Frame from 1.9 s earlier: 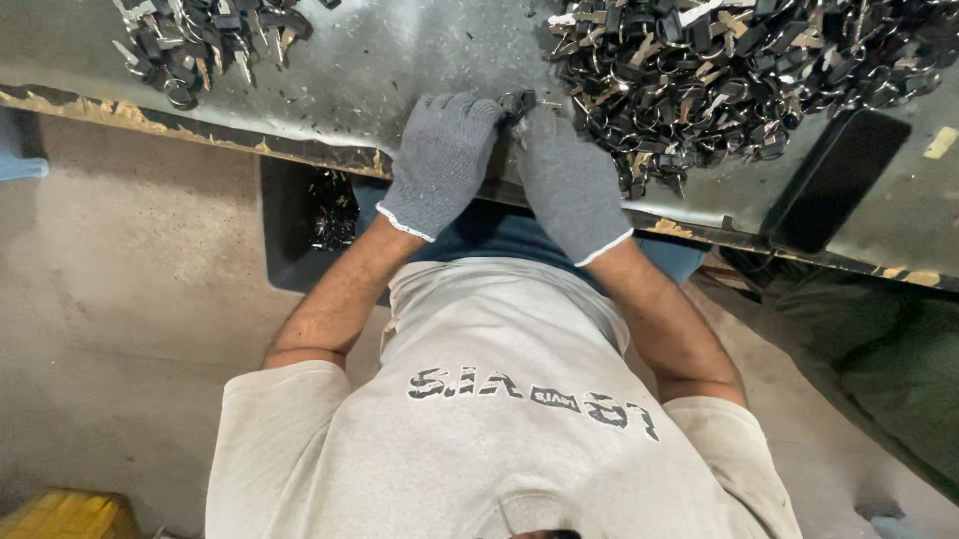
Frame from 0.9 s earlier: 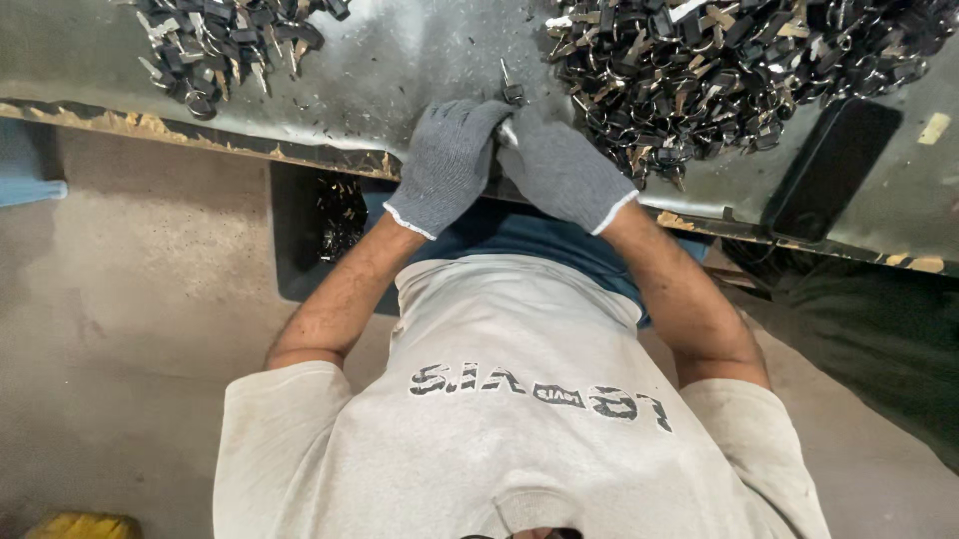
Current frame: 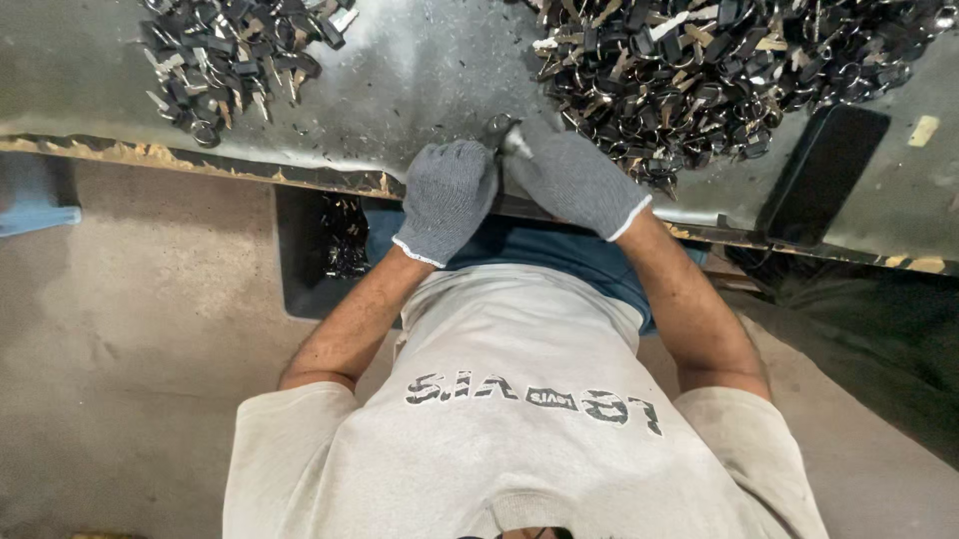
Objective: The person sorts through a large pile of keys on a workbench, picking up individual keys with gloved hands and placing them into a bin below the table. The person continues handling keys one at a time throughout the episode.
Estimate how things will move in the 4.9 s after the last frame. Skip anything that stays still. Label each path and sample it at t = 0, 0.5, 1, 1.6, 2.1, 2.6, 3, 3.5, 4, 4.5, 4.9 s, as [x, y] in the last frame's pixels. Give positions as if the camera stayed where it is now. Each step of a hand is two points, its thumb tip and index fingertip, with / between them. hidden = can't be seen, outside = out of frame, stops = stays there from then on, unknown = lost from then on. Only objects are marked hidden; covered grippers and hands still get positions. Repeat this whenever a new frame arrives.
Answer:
small metal hand tool: [515, 141] [514, 154] [512, 165] hidden hidden hidden hidden [521, 157] [516, 150] [512, 144] [515, 156]
black-headed keys on a ring: [502, 132] [500, 120] [501, 127] [493, 128] [494, 115] [495, 146] [494, 152] [501, 132] [500, 131] [474, 102] hidden
left hand: [492, 165]/[481, 165] [506, 165]/[492, 114] [488, 153]/[477, 105] [477, 158]/[477, 140] [463, 167]/[484, 129] [475, 176]/[466, 176] [481, 176]/[469, 182] [489, 160]/[474, 155] [482, 168]/[486, 154] [452, 121]/[442, 116] [540, 83]/[541, 55]
right hand: [495, 173]/[505, 156] [526, 187]/[530, 169] [503, 185]/[528, 149] [512, 160]/[519, 117] [483, 162]/[487, 141] [513, 182]/[519, 165] [520, 170]/[529, 154] [512, 179]/[526, 160] [523, 165]/[533, 149] [511, 166]/[525, 129] [520, 184]/[533, 148]

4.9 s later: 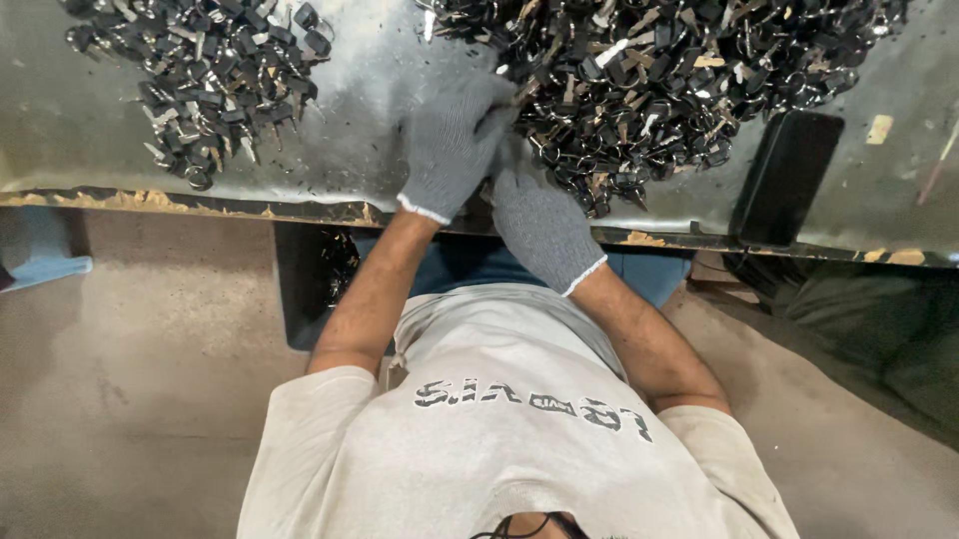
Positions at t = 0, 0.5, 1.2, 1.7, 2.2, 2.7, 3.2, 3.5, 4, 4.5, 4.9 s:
small metal hand tool: [495, 179] [499, 192] [505, 179] [492, 163] [487, 178] [490, 180] [515, 180] [494, 173] [506, 175] [496, 182] [494, 156]
black-headed keys on a ring: [514, 94] [464, 143] [482, 146] [487, 147] [486, 144] [489, 154] [503, 158] [485, 153] [483, 155] [486, 162] [473, 159]
left hand: [510, 110]/[508, 85] [461, 175]/[456, 159] [472, 182]/[469, 153] [469, 184]/[470, 167] [467, 180]/[465, 170] [481, 200]/[467, 197] [489, 174]/[490, 150] [476, 181]/[469, 160] [476, 180]/[463, 140] [467, 180]/[454, 132] [466, 183]/[457, 143]
right hand: [502, 206]/[512, 171] [503, 208]/[519, 182] [502, 200]/[514, 161] [494, 182]/[505, 156] [498, 191]/[512, 154] [490, 201]/[500, 158] [507, 207]/[526, 169] [490, 197]/[500, 152] [503, 193]/[518, 144] [507, 189]/[515, 170] [487, 174]/[505, 156]

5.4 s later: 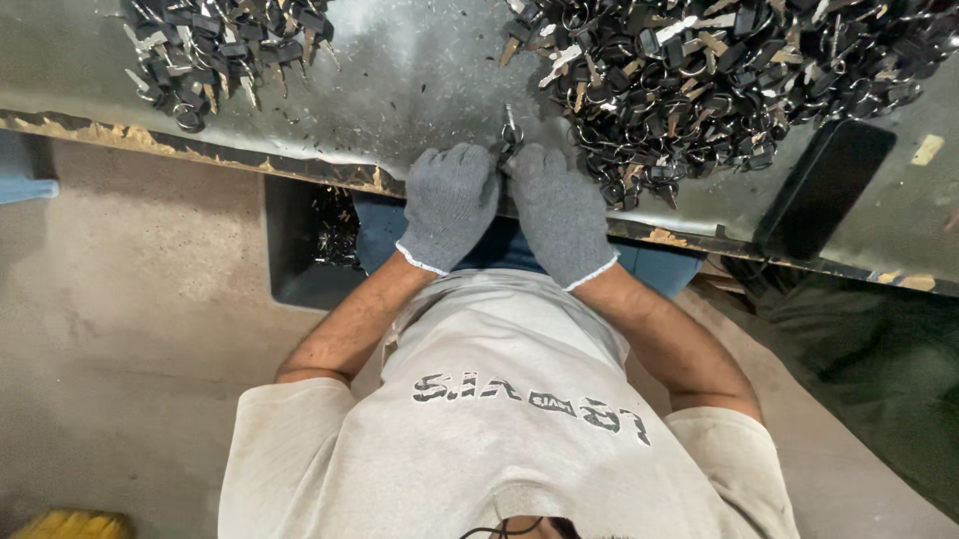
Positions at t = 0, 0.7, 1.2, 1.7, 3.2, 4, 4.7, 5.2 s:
small metal hand tool: [513, 144] [507, 166] [519, 151] [527, 144] [512, 141] [526, 153] [539, 165] [511, 144]
black-headed keys on a ring: [508, 141] [511, 141] [386, 69] hidden hidden hidden hidden hidden
black-headed keys on a ring: hidden hidden hidden [515, 128] [491, 120] [515, 134] [518, 134] [508, 132]
left hand: [493, 173]/[483, 168] [493, 193]/[491, 177] [433, 113]/[420, 111] [494, 146]/[502, 121] [480, 145]/[472, 95] [496, 171]/[487, 167] [507, 148]/[501, 122] [489, 149]/[487, 134]
right hand: [520, 176]/[535, 167] [513, 192]/[520, 181] [515, 169]/[529, 116] [523, 176]/[544, 138] [512, 166]/[526, 118] [521, 168]/[535, 153] [523, 178]/[558, 121] [517, 159]/[531, 136]

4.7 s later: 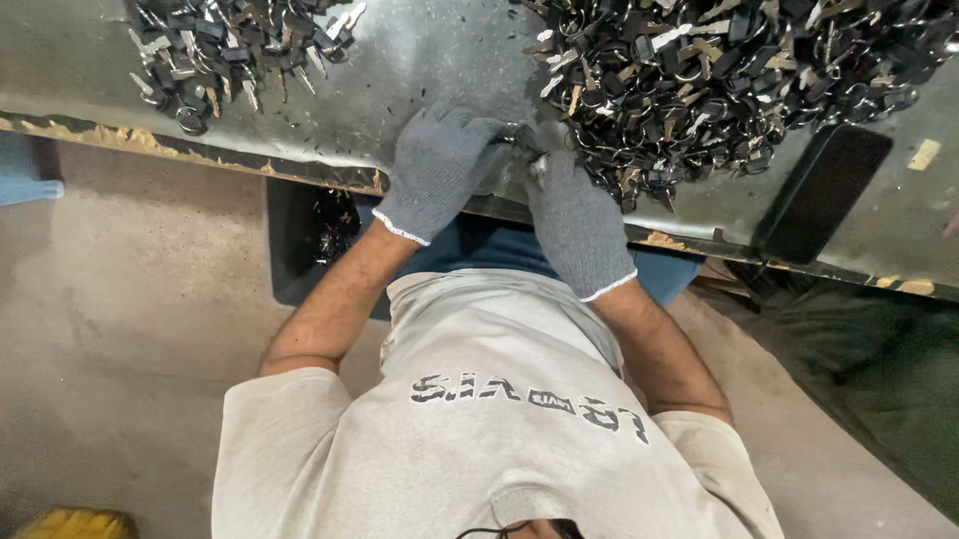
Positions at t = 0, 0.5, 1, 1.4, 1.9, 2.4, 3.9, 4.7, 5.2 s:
small metal hand tool: [538, 168] [510, 147] [518, 163] [517, 166] [514, 149] [512, 132] [514, 140] [515, 153] [513, 183]
black-headed keys on a ring: [517, 138] [508, 135] [348, 62] stops
left hand: [506, 152]/[500, 125] [489, 152]/[487, 137] [539, 64]/[538, 31] [478, 152]/[463, 84] [479, 158]/[486, 136] [482, 145]/[475, 95] [474, 134]/[471, 113] [481, 158]/[478, 134] [482, 154]/[498, 118]
right hand: [522, 181]/[557, 125] [516, 162]/[530, 139] [521, 181]/[543, 132] [513, 184]/[533, 136] [517, 158]/[532, 109] [517, 153]/[532, 105] [510, 161]/[526, 122] [509, 174]/[525, 121] [507, 196]/[525, 166]

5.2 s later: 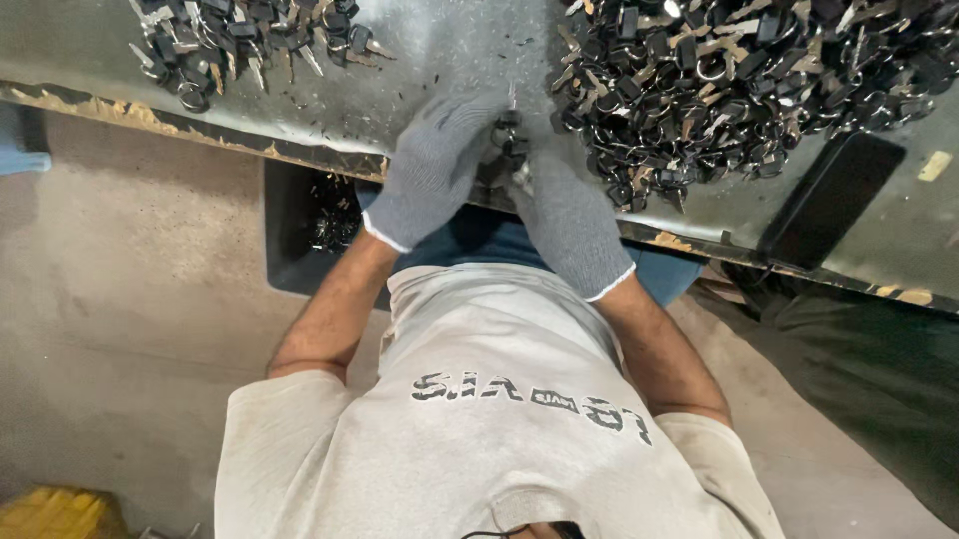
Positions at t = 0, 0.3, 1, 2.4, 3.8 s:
small metal hand tool: [521, 177] [538, 155] [522, 142] [524, 131] hidden
left hand: [493, 146]/[511, 109] [505, 136]/[496, 102] [493, 145]/[494, 126] [489, 147]/[486, 110] [536, 167]/[536, 148]
right hand: [514, 190]/[534, 160] [523, 175]/[545, 152] [520, 164]/[534, 141] [513, 155]/[533, 136] [517, 213]/[531, 193]

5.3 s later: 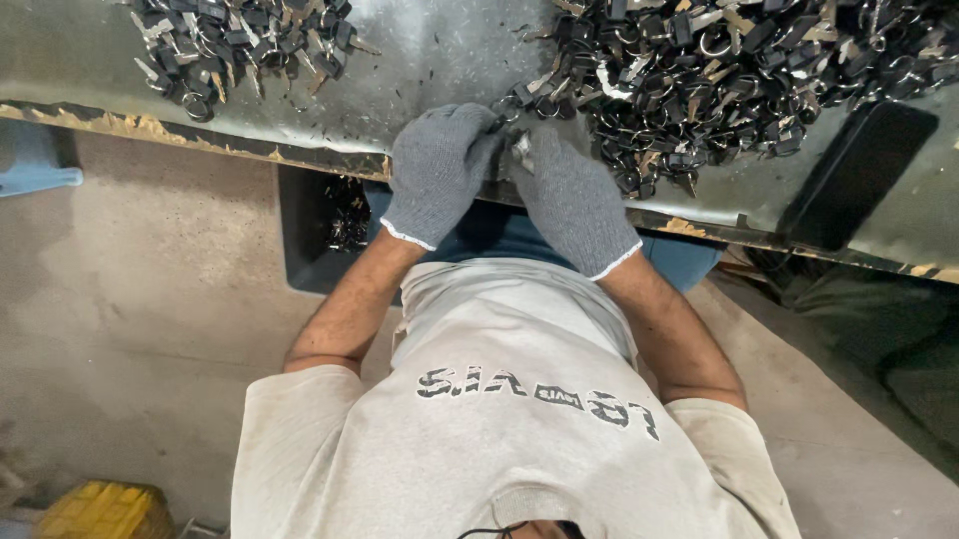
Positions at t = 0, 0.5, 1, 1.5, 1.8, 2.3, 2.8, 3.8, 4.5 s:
small metal hand tool: [521, 147] [518, 132] [524, 132] [523, 130] [518, 143] [510, 164] [538, 148] [526, 161] hidden
black-headed keys on a ring: [508, 109] [512, 113] [510, 112] [515, 105] [514, 129] hidden hidden hidden hidden
black-headed keys on a ring: hidden hidden hidden hidden hidden [563, 97] [537, 115] hidden hidden
black-headed keys on a ring: hidden hidden hidden hidden hidden hidden hidden [501, 25] [519, 105]
left hand: [493, 142]/[488, 114] [493, 141]/[500, 115] [485, 140]/[485, 84] [491, 144]/[488, 112] [495, 155]/[486, 147] [517, 114]/[553, 97] [531, 130]/[525, 101] [490, 114]/[487, 90] [494, 134]/[495, 124]
right hand: [517, 163]/[536, 139] [523, 153]/[536, 136] [523, 147]/[539, 133] [517, 150]/[538, 118] [522, 162]/[537, 153] [507, 177]/[529, 155] [536, 171]/[563, 132] [522, 181]/[545, 155] [528, 149]/[547, 102]

